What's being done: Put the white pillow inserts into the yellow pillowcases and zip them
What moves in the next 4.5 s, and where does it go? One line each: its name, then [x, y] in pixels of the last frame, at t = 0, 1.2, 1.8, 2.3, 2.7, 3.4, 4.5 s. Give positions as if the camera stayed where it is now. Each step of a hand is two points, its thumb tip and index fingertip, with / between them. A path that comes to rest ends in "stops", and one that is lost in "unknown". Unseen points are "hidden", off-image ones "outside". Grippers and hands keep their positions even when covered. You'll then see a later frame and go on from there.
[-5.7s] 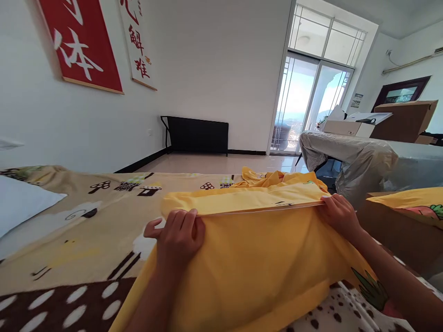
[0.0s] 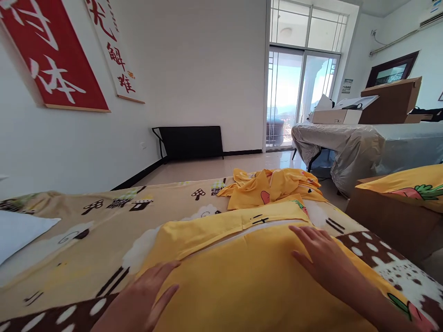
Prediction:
pillow in yellow pillowcase: [246, 272] [234, 290] [226, 306] [229, 302] [229, 301] [227, 301] [224, 304]
right hand: [297, 250]/[292, 232] [186, 296]/[187, 288] [185, 267]/[185, 272] [178, 269]/[184, 268] [180, 267]/[180, 265] [177, 266]/[178, 265] [176, 261]/[175, 262]

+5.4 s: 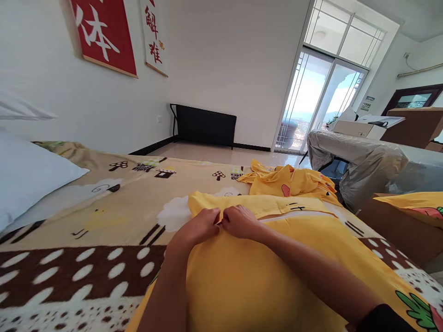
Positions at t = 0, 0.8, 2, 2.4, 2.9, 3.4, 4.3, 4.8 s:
pillow in yellow pillowcase: [269, 266] [267, 262] [267, 260] [267, 259] [267, 258] [269, 256] [275, 249] [286, 229]
left hand: [212, 229]/[215, 226] [208, 230]/[213, 228] [245, 211]/[247, 218] [245, 210]/[246, 218] [246, 209]/[246, 217] [246, 209]/[246, 218] [249, 211]/[247, 219] [252, 212]/[248, 222]
right hand: [226, 221]/[227, 227] [254, 216]/[255, 223] [254, 217]/[255, 219] [258, 212]/[260, 216] [274, 208]/[277, 214] [288, 206]/[291, 214] [312, 205]/[315, 212] [316, 206]/[316, 213]

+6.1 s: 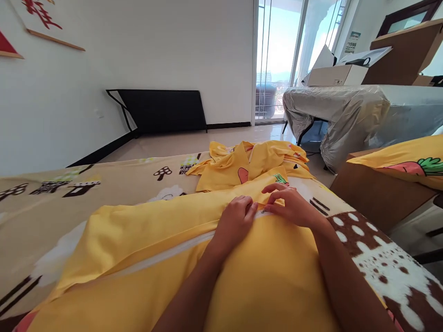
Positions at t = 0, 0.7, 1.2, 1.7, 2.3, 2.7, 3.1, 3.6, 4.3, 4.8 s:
left hand: [257, 203]/[252, 214] [270, 216]/[269, 213] [266, 213]/[267, 219] [264, 217]/[278, 208] [265, 217]/[278, 207] [265, 218]/[281, 213] [266, 219]/[282, 214] [266, 220]/[282, 216] [265, 218]/[279, 206] [265, 219]/[279, 209]
right hand: [264, 207]/[269, 213] [275, 204]/[281, 210] [284, 203]/[290, 209] [283, 204]/[289, 210] [278, 207]/[285, 213] [282, 206]/[286, 212] [284, 207]/[290, 210] [294, 206]/[296, 207] [293, 208]/[287, 205] [288, 206]/[288, 210]

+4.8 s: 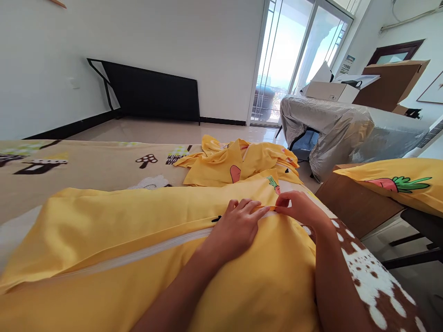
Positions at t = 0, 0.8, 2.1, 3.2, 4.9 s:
pillow in yellow pillowcase: [183, 262] [185, 262] [194, 268] [174, 304] [185, 267]
left hand: [256, 220]/[270, 211] [257, 219]/[271, 212] [183, 234]/[187, 229] outside/[21, 313] [190, 209]/[194, 205]
right hand: [279, 209]/[279, 213] [272, 211]/[276, 215] [280, 215]/[279, 212] [288, 242]/[287, 225] [201, 210]/[202, 205]

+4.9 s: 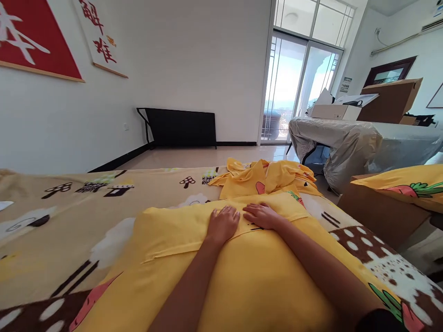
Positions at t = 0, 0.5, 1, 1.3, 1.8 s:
pillow in yellow pillowcase: [235, 265] [236, 262] [238, 253] [239, 257] [236, 275]
right hand: [245, 216]/[243, 213] [286, 204]/[283, 202] [286, 200]/[280, 190] [247, 255]/[237, 230] [313, 239]/[307, 228]

